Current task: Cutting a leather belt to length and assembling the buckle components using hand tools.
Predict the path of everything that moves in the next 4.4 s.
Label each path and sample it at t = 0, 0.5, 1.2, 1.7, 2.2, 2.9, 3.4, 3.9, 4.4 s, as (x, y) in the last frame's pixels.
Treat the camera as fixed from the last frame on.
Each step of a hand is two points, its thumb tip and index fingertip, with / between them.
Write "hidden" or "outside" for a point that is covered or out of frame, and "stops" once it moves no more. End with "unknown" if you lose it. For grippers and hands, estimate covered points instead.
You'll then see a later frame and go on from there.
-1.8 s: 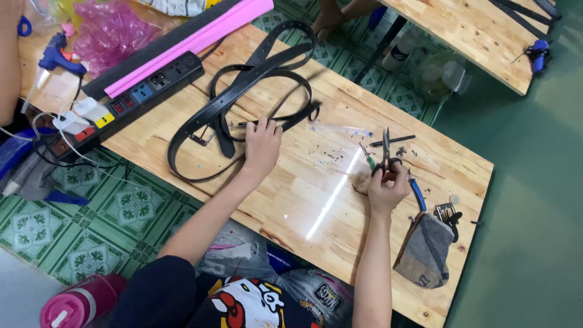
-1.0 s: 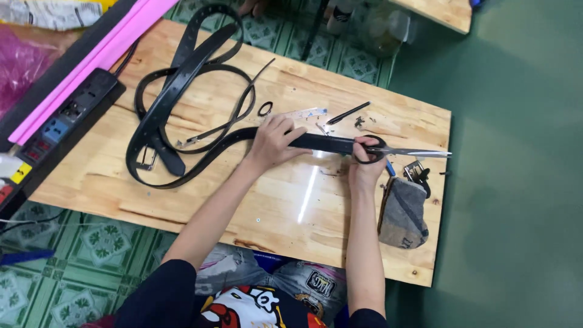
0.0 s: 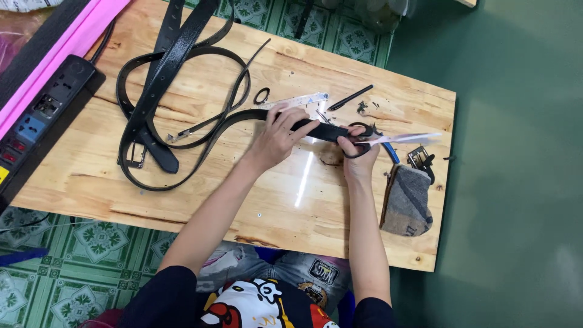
wide black leather belt strap: (123, 159) (124, 169) (104, 179) (93, 185) (92, 184) stops
black-handled scissors: (383, 139) (378, 137) (320, 131) (307, 141) stops
left hand: (306, 133)/(318, 121) (326, 140)/(331, 136) (295, 116)/(300, 118) (288, 114)/(282, 97) (292, 118)/(288, 106) (292, 118)/(290, 107) (293, 118)/(291, 106) (296, 121)/(293, 108) (291, 117)/(288, 105)
right hand: (338, 136)/(355, 134) (341, 135)/(354, 134) (305, 148)/(310, 153) (292, 166)/(298, 163) (290, 166)/(297, 161) (295, 165)/(303, 162) (295, 164)/(302, 161) (292, 160)/(298, 160) (289, 160)/(300, 165)

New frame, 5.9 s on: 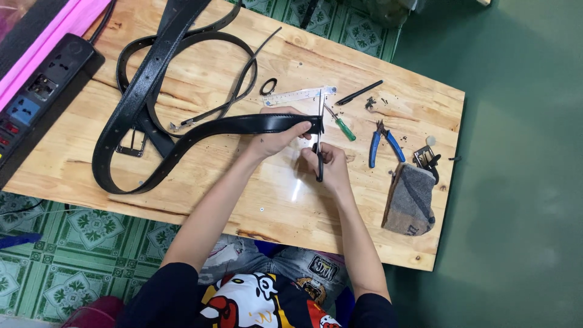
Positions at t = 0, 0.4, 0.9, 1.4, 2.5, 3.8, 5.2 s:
wide black leather belt strap: (101, 166) (102, 165) (102, 168) (113, 153) (105, 153) (104, 158) (104, 158)
black-handled scissors: (320, 137) (322, 134) (335, 131) (341, 137) (308, 128) stops
metal buckle with black leather tab: (425, 159) (425, 159) (425, 159) (425, 159) (451, 141) (341, 121) (318, 121)
left hand: (311, 125)/(310, 122) (312, 127)/(312, 124) (299, 106)/(299, 99) (307, 112)/(309, 99) (315, 125)/(321, 146) (319, 129)/(324, 121) (308, 128)/(320, 132)
right hand: (301, 150)/(310, 162) (305, 148)/(316, 163) (332, 144)/(338, 140) (319, 146)/(326, 141) (440, 150)/(458, 131) (338, 126)/(344, 120) (318, 141)/(316, 116)

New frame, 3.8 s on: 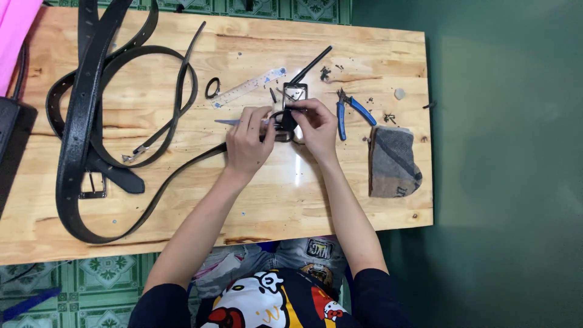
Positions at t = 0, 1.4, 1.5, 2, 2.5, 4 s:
metal buckle with black leather tab: (292, 105) (265, 112) (261, 111) (249, 110) (237, 104) (231, 102)
left hand: (271, 120)/(273, 110) (255, 124)/(268, 124) (252, 121)/(267, 121) (248, 122)/(259, 118) (239, 113)/(239, 112) (239, 116)/(239, 108)
right hand: (291, 111)/(295, 102) (273, 132)/(260, 108) (273, 128)/(263, 111) (270, 135)/(267, 125) (272, 150)/(274, 145) (311, 116)/(303, 109)

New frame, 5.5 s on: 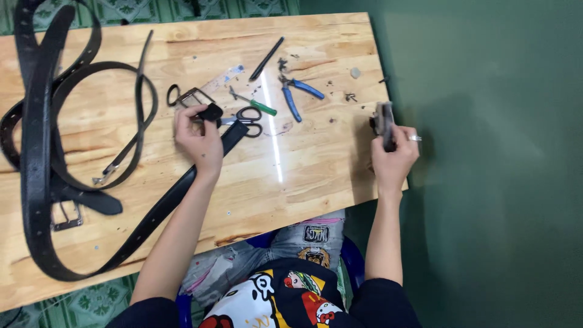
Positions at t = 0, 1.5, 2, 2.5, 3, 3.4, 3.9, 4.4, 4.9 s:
metal buckle with black leather tab: (200, 104) (196, 103) (163, 100) (180, 110) (208, 117) (192, 112) (199, 105) (207, 103) (211, 104)
folded gray sock: (385, 126) (346, 162) (346, 162) (346, 162) (346, 162) (346, 162) (346, 162) (346, 162) (361, 156)
blue-handled cutting pliers: (294, 93) (294, 93) (294, 93) (294, 93) (273, 97) (308, 78) (304, 82) (286, 96) (286, 96)
left hand: (208, 117)/(206, 109) (199, 108)/(196, 109) (174, 105)/(167, 103) (193, 120)/(192, 113) (213, 126)/(212, 122) (201, 122)/(202, 120) (205, 109)/(202, 107) (210, 108)/(207, 107) (212, 111)/(210, 107)
right hand: (381, 139)/(387, 126) (359, 109)/(360, 107) (258, 104)/(256, 102) (253, 100)/(250, 90) (281, 109)/(283, 103) (314, 92)/(315, 88) (325, 90)/(318, 91) (334, 86)/(330, 82) (360, 170)/(368, 139)

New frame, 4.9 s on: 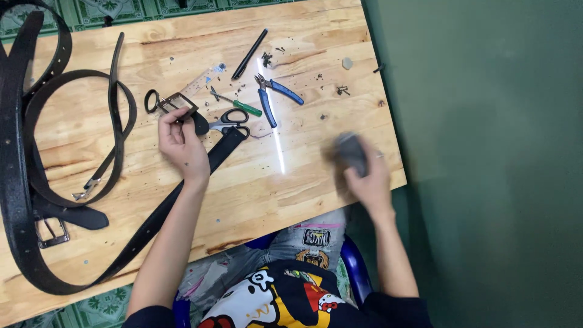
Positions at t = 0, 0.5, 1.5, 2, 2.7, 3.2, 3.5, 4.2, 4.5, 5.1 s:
metal buckle with black leather tab: (185, 110) (167, 112) (139, 145) (137, 103) (198, 107) (211, 111) (209, 111) (206, 109) (192, 105) (188, 106)
folded gray sock: (352, 155) (376, 128) (353, 144) stops
blue-handled cutting pliers: (272, 95) (272, 95) (272, 95) (272, 95) (272, 95) (272, 95) (272, 95) (272, 95) (266, 93) (289, 80)
left hand: (187, 118)/(183, 114) (173, 122)/(167, 116) (145, 156)/(130, 140) (153, 109)/(121, 94) (217, 124)/(192, 98) (226, 130)/(206, 101) (226, 129)/(204, 99) (222, 126)/(204, 101) (210, 123)/(183, 95) (210, 121)/(180, 94)
right hand: (351, 170)/(358, 137) (359, 134)/(377, 114) (197, 111)/(200, 113) (228, 109)/(227, 106) (221, 127)/(219, 124) (227, 127)/(230, 117) (228, 131)/(227, 120) (232, 130)/(222, 115) (260, 107)/(258, 103) (280, 92)/(281, 85)

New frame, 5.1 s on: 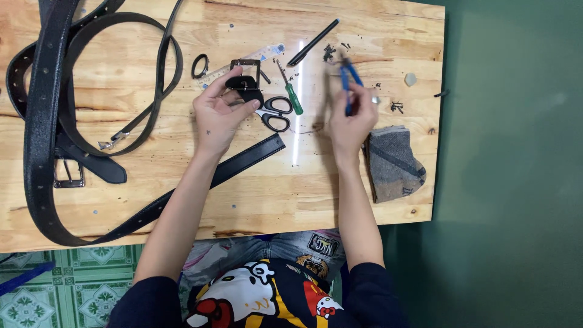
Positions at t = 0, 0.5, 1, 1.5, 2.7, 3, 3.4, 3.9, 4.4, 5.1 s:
metal buckle with black leather tab: (245, 83) (246, 83) (232, 75) (261, 91) (270, 103) (267, 103) (259, 102) (265, 99) stops
blue-handled cutting pliers: (350, 80) (356, 73) (342, 91) stops
left hand: (262, 104)/(240, 69) (262, 105)/(240, 69) (251, 94)/(226, 65) (275, 116)/(258, 81) (278, 130)/(263, 92) (267, 130)/(257, 91) (249, 132)/(238, 96) (270, 123)/(260, 91) (272, 122)/(262, 92) (274, 123)/(265, 92)
right hand: (341, 93)/(344, 86) (370, 94)/(359, 85) (364, 95)/(361, 97) (281, 115)/(276, 107) (281, 126)/(289, 111) (282, 123)/(289, 102) (281, 119)/(287, 105) (277, 120)/(285, 112) (278, 120)/(287, 113) (282, 118)/(293, 98)

